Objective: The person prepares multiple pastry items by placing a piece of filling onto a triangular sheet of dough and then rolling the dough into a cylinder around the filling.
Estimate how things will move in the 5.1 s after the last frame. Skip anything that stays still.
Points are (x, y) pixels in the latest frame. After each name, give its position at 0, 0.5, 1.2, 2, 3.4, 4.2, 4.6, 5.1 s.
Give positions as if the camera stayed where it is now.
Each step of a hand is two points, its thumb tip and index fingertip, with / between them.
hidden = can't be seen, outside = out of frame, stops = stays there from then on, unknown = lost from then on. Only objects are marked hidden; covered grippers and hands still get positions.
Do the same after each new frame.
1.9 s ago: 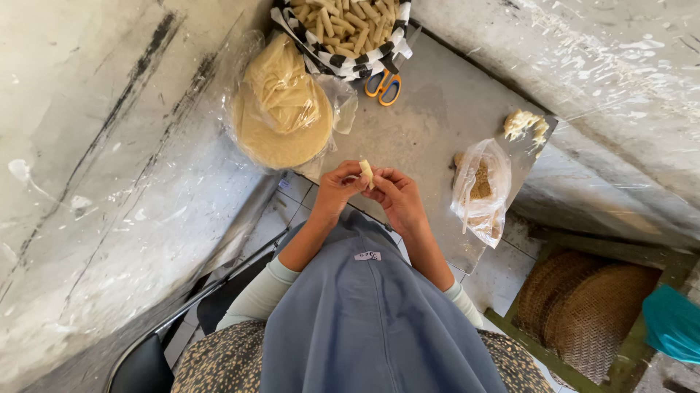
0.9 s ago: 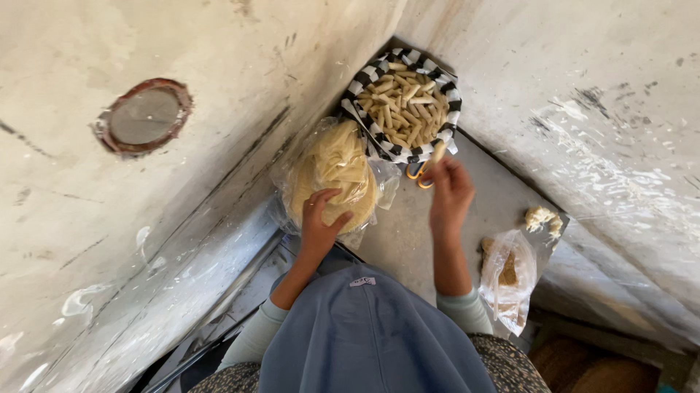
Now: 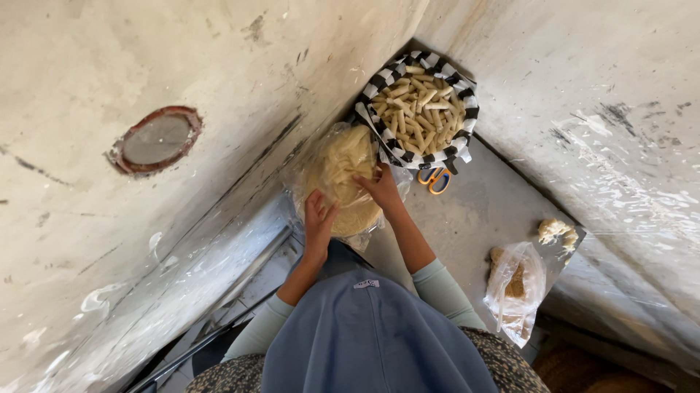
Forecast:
clear plastic bag of cut dough sheets: (349, 164) (357, 190) (361, 211) (368, 210) (342, 211) (345, 182) (332, 179) (332, 179)
left hand: (337, 203)/(319, 188) (340, 202)/(343, 190) (354, 202)/(367, 185) (340, 206)/(361, 191) (342, 211)/(354, 196) (350, 179)/(333, 156) (408, 232)/(410, 222) (408, 220)/(426, 243)
right hand: (355, 175)/(374, 162) (365, 223)/(375, 199) (425, 227)/(427, 226) (388, 247)/(431, 206) (414, 260)/(409, 240) (394, 183)/(390, 177) (441, 238)/(453, 224) (441, 256)/(446, 248)

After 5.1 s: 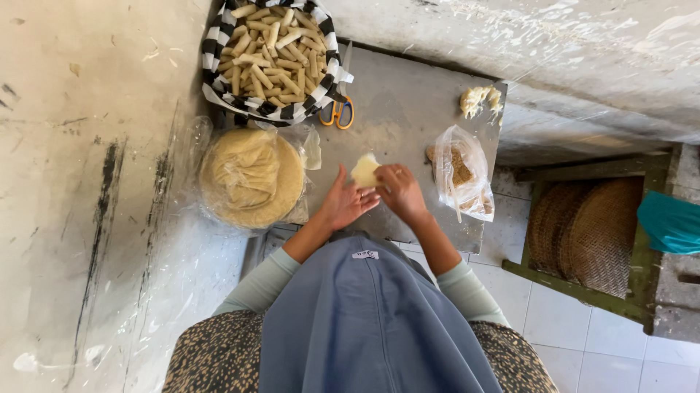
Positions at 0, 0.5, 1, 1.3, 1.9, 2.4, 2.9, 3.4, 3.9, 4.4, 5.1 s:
stack of triangular dough sheets: (365, 171) (377, 159) (385, 139) (380, 127) (374, 147) (362, 172) (362, 160) (366, 137) (361, 141) (357, 145) (358, 146)
triangular dough sheet: hidden hidden hidden hidden (411, 163) (382, 115) (385, 132) (390, 121) stops
left hand: (338, 168)/(368, 180) (319, 145)/(370, 133) (350, 147)/(371, 120) (341, 130)/(368, 114) (344, 141)/(369, 134) (350, 165)/(356, 159) (335, 152)/(353, 152) (340, 137)/(358, 135) (340, 140)/(352, 137) (335, 143)/(349, 143) (337, 145)/(350, 145)
right hand: (379, 186)/(378, 176) (387, 182)/(395, 177) (392, 162)/(407, 154) (387, 150)/(396, 147) (448, 138)/(445, 129) (399, 110)/(398, 106) (400, 134)/(404, 130) (380, 142)/(386, 137) (373, 143)/(377, 140) stops

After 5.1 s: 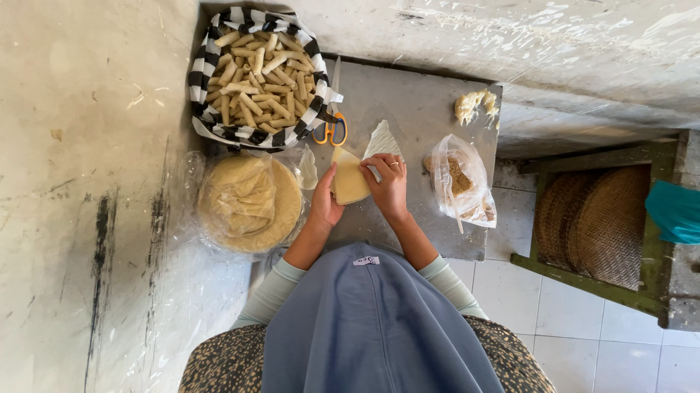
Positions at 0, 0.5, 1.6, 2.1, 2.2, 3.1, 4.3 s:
stack of triangular dough sheets: (350, 178) (338, 183) (354, 181) (334, 181) (335, 179) (341, 183) (347, 193)
left hand: (331, 166)/(345, 164) (325, 175)/(330, 168) (337, 170)/(348, 165) (313, 172)/(320, 166) (315, 172)/(321, 165) (324, 173)/(333, 170) (329, 182)/(340, 180)
right hand: (362, 167)/(365, 164) (390, 154)/(393, 152) (366, 169)/(370, 165) (386, 161)/(390, 159) (389, 161)/(393, 159) (385, 162)/(392, 157) (364, 184)/(367, 182)

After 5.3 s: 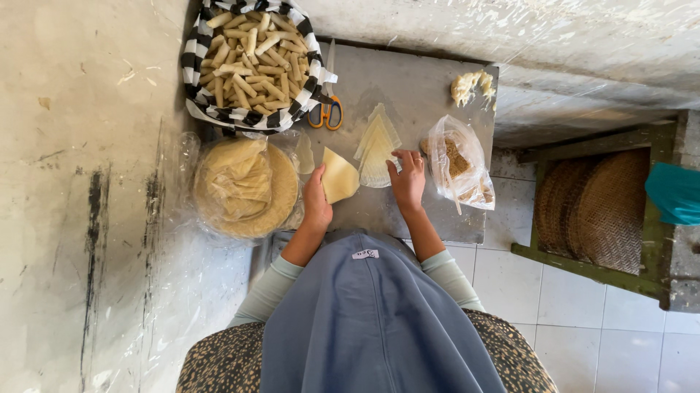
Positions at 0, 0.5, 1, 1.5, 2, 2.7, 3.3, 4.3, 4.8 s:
stack of triangular dough sheets: (339, 177) (349, 180) (340, 182) (336, 177) (351, 178) (353, 181) (351, 187) (337, 172) (359, 189)
triangular dough sheet: (376, 166) (377, 151) hidden hidden hidden hidden hidden hidden hidden
left hand: (320, 166)/(328, 164) (331, 169)/(342, 167) (323, 172)/(331, 168) (317, 168)/(324, 164) (337, 168)/(348, 167) (339, 172)/(349, 171) (340, 174)/(350, 171) (321, 166)/(328, 158) (349, 178)/(355, 166)
right hand: (387, 163)/(393, 156) (360, 169)/(363, 164) (375, 169)/(379, 165) (388, 171)/(394, 163) (361, 171)/(364, 162) (368, 171)/(370, 168) (378, 174)/(380, 172) (387, 181)/(391, 178) (370, 180)/(374, 180)

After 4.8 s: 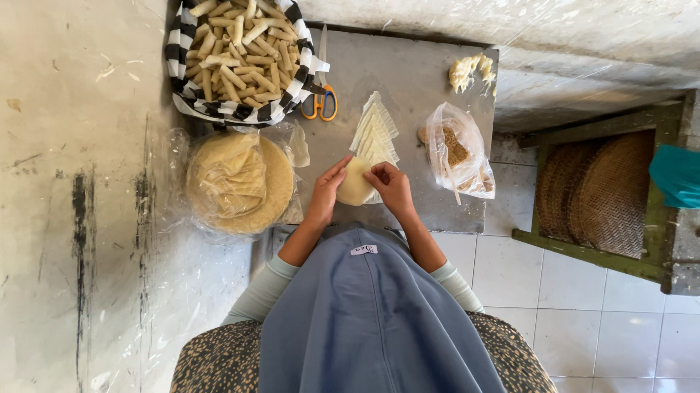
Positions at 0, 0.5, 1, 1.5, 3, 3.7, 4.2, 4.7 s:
stack of triangular dough sheets: (354, 182) (330, 171) (340, 174) (360, 187) hidden hidden hidden hidden
triangular dough sheet: hidden hidden hidden hidden (338, 186) (358, 197) (374, 210) (374, 212)
left hand: (344, 171)/(350, 159) (327, 175)/(315, 147) (335, 190)/(328, 151) (346, 179)/(352, 159) (326, 176)/(326, 165) (353, 193)/(364, 187) (364, 207)/(362, 186) (362, 210)/(360, 192)
right hand: (366, 173)/(370, 173) (381, 186)/(387, 183) (382, 189)/(390, 181) (374, 181)/(375, 176) (380, 196)/(382, 194) (388, 197)/(401, 184) (381, 208)/(388, 200) (381, 210)/(391, 202)

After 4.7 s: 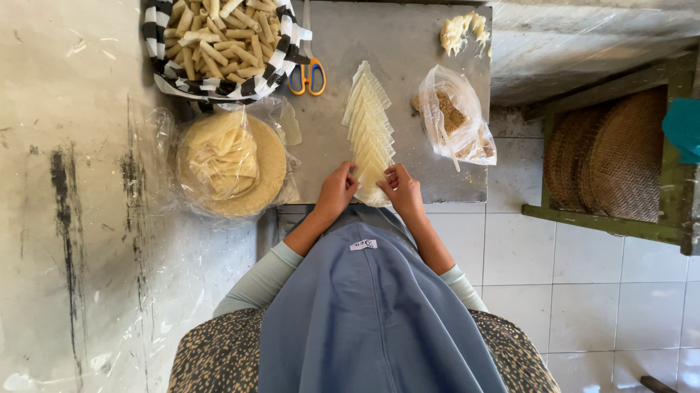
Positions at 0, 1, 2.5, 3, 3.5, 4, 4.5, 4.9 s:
left hand: (359, 185)/(355, 166) (362, 191)/(366, 182) stops
right hand: (378, 183)/(388, 174) (455, 117)/(464, 108) (502, 58)/(473, 52) (486, 70)/(474, 55) (495, 90)/(473, 58) (507, 74)/(493, 49) (497, 79)/(495, 50) (488, 78)/(473, 52)

